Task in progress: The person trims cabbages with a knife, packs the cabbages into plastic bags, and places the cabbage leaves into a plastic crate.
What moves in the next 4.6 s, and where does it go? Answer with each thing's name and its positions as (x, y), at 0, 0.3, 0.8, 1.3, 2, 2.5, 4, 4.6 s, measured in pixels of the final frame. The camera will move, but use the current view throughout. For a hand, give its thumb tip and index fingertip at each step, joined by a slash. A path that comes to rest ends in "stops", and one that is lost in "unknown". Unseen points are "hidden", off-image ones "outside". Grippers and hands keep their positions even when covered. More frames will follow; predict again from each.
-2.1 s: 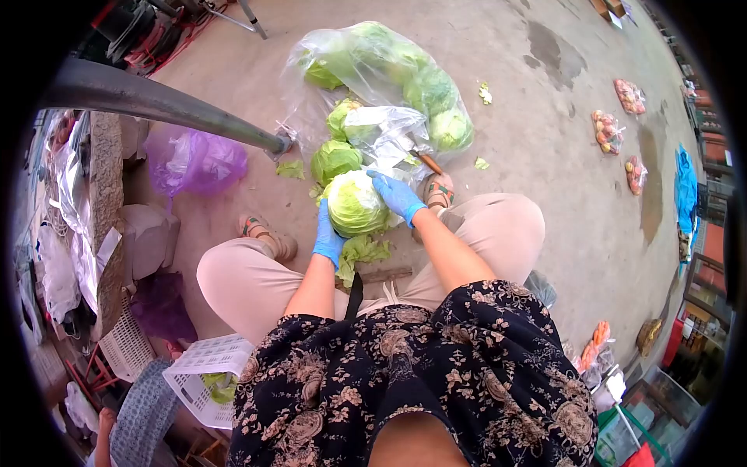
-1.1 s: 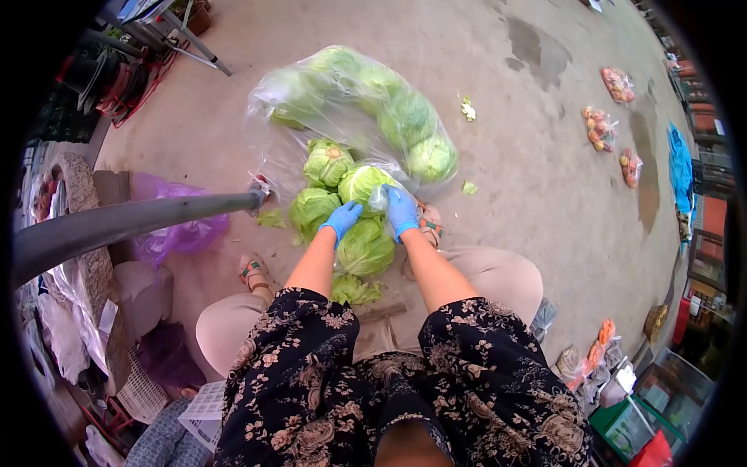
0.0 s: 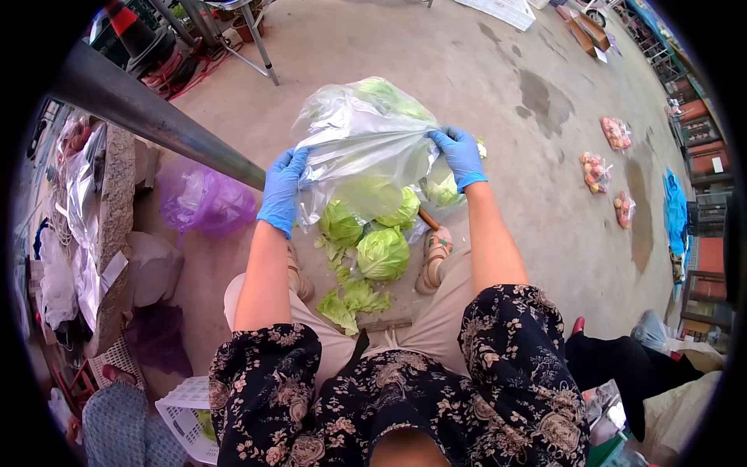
small clear plastic bag: (365, 158) (363, 151) (369, 179) (359, 164) (354, 146) (389, 142) (312, 168) (315, 190)
left hand: (306, 150)/(312, 149) (301, 143)/(291, 136) (360, 177)/(356, 176) (340, 178)/(334, 179) (318, 145)/(325, 136) (304, 163)/(300, 154) (281, 168)/(285, 158) (296, 171)/(300, 161)
right hand: (431, 133)/(430, 138) (435, 124)/(428, 122) (381, 162)/(367, 164) (386, 150)/(384, 154) (376, 150)/(376, 145) (485, 117)/(478, 115) (419, 202)/(413, 215) (409, 194)/(404, 203)

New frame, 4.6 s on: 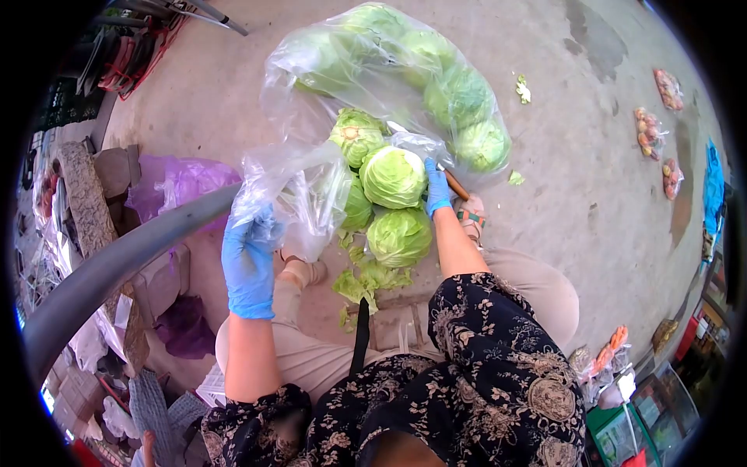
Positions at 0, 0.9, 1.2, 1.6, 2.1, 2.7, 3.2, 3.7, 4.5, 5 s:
pale green trimmed cabbage: (392, 177) (390, 185) (404, 195) (414, 239) (358, 233) (386, 261) (407, 301) (393, 275) (405, 296) (416, 416)
small clear plastic bag: (295, 196) (308, 176) (304, 194) (328, 227) (358, 248) (384, 321) (410, 358) (389, 288) (385, 321) (425, 438)
left hand: (246, 220)/(249, 198) (257, 206)/(260, 187) (248, 204)/(244, 192) (267, 206)/(267, 197) (370, 300)/(368, 288) (398, 404)/(397, 393) (407, 407)/(408, 399) (332, 287)/(340, 281) (321, 292)/(326, 284) (480, 370)/(486, 354)
right hand: (429, 161)/(423, 170) (409, 155)/(394, 161) (426, 165)/(409, 167) (429, 204)/(407, 204) (396, 214)/(367, 209) (415, 250)/(386, 240) (441, 294)/(403, 289) (420, 273)/(445, 263) (455, 302)/(445, 303) (501, 403)/(461, 396)

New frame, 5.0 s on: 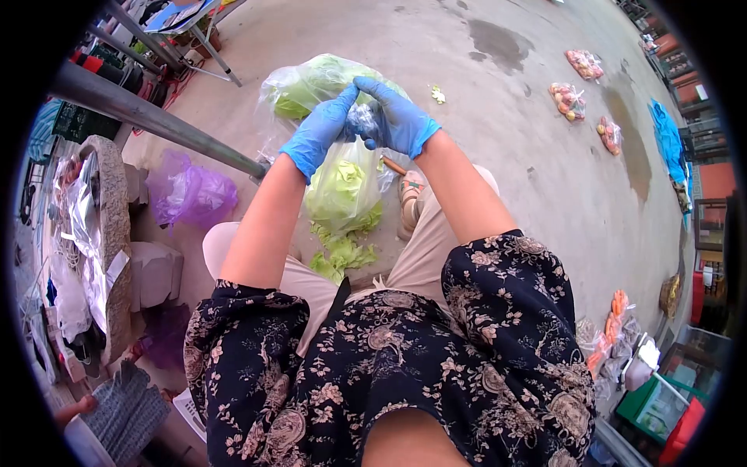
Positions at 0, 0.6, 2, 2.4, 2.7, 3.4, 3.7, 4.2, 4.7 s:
pale green trimmed cabbage: (344, 187) (504, 146) (491, 165) stops
small clear plastic bag: (347, 177) (508, 139) (487, 150) stops
small clear plastic bag: (348, 144) (348, 144) (346, 146) (335, 155) (327, 145) (284, 99) (293, 95) (301, 104) (303, 109)
left hand: (350, 85)/(365, 103) (545, 122)/(533, 133) (261, 128)/(270, 124) (269, 104)/(274, 101) (317, 140)/(307, 112) (250, 88)/(261, 91) (254, 90)/(262, 92) (262, 104)/(269, 100) (275, 107)/(275, 109)
right hand: (360, 82)/(347, 102) (519, 109)/(510, 111) (347, 126)/(367, 109) (327, 135)/(330, 133) (310, 108)/(312, 109) (351, 42)/(314, 68) (366, 29)/(317, 45) (345, 39)/(313, 71) (315, 50)/(302, 61)

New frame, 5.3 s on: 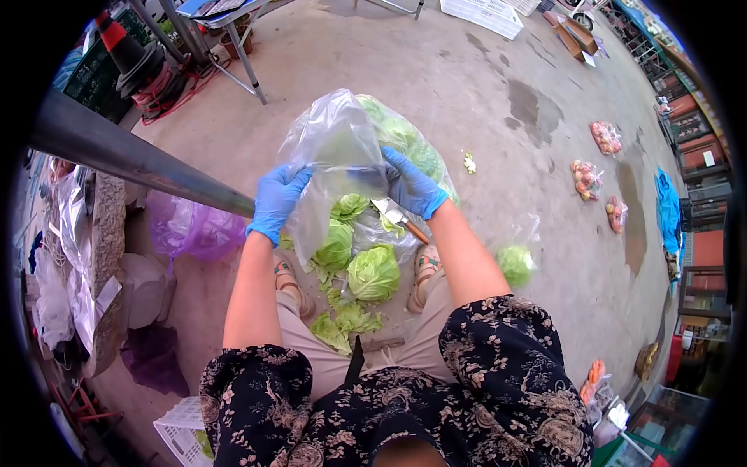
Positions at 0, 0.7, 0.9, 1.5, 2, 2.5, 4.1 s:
small clear plastic bag: (335, 163) (362, 202) (363, 168) (369, 204) (338, 151) (345, 184) (356, 231)
left hand: (310, 170)/(305, 169) (358, 182)/(350, 183) (307, 182)/(298, 185) (349, 197)/(340, 162) (267, 163)/(261, 160) (298, 181)/(297, 179) (288, 245)/(298, 235)
right hand: (385, 149)/(361, 165) (359, 169)/(361, 175) (440, 136)/(431, 138) (358, 177)/(355, 181) (399, 147)/(404, 147) (380, 245)/(392, 235) unknown

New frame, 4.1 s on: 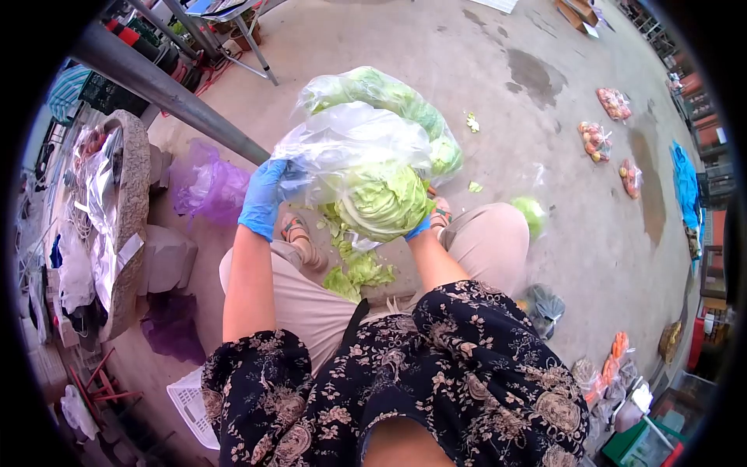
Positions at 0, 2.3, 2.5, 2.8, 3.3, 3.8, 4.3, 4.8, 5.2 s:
leafy green cabbage: hidden hidden hidden (370, 200) (380, 203) (360, 225) (342, 234) (414, 181) (508, 190)
small clear plastic bag: (344, 146) (322, 189) (324, 194) (353, 189) (365, 192) (350, 217) (336, 230) (396, 165) (490, 178)
left hand: (285, 157)/(295, 153) (325, 201)/(317, 190) (348, 184)/(351, 177) (426, 261)/(433, 233) (389, 198)/(399, 176) (321, 197)/(342, 185) (289, 213)/(302, 209) (432, 87)/(447, 103) (526, 151)/(533, 165)

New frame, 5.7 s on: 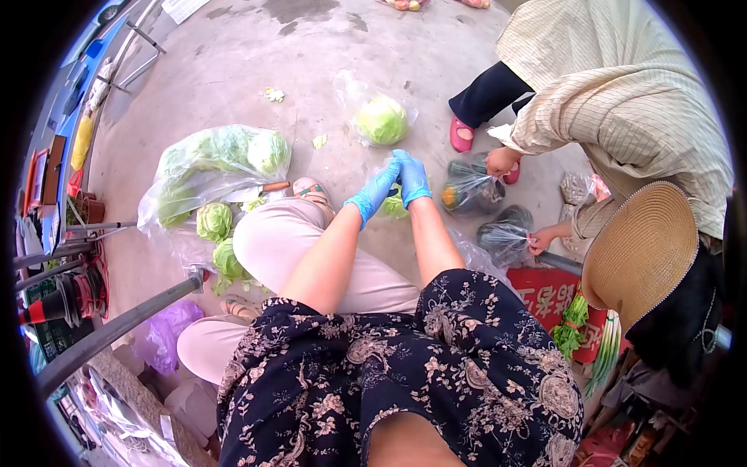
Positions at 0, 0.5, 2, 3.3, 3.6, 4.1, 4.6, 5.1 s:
leafy green cabbage: (393, 201) (390, 161) (401, 161) (401, 161) (401, 161) hidden hidden hidden
small clear plastic bag: (393, 196) (391, 159) (399, 157) (399, 157) (399, 157) hidden hidden hidden
large clear plastic bag: (473, 255) (473, 255) (473, 255) (483, 287) (471, 247) (466, 218) (476, 221) (470, 228)
left hand: (395, 160)/(404, 163) (410, 155)/(414, 159) (425, 193)/(436, 207) (456, 227)/(443, 234) (438, 224)/(445, 227) (446, 231)/(453, 234) (402, 193)/(409, 190) (431, 219)/(438, 220)
right hand: (398, 150)/(391, 160) (409, 154)/(403, 154) (426, 203)/(417, 212) (459, 264)/(457, 263) (456, 268)/(450, 259) (489, 240)/(484, 235) (593, 267)/(588, 273) (536, 257)/(568, 254)

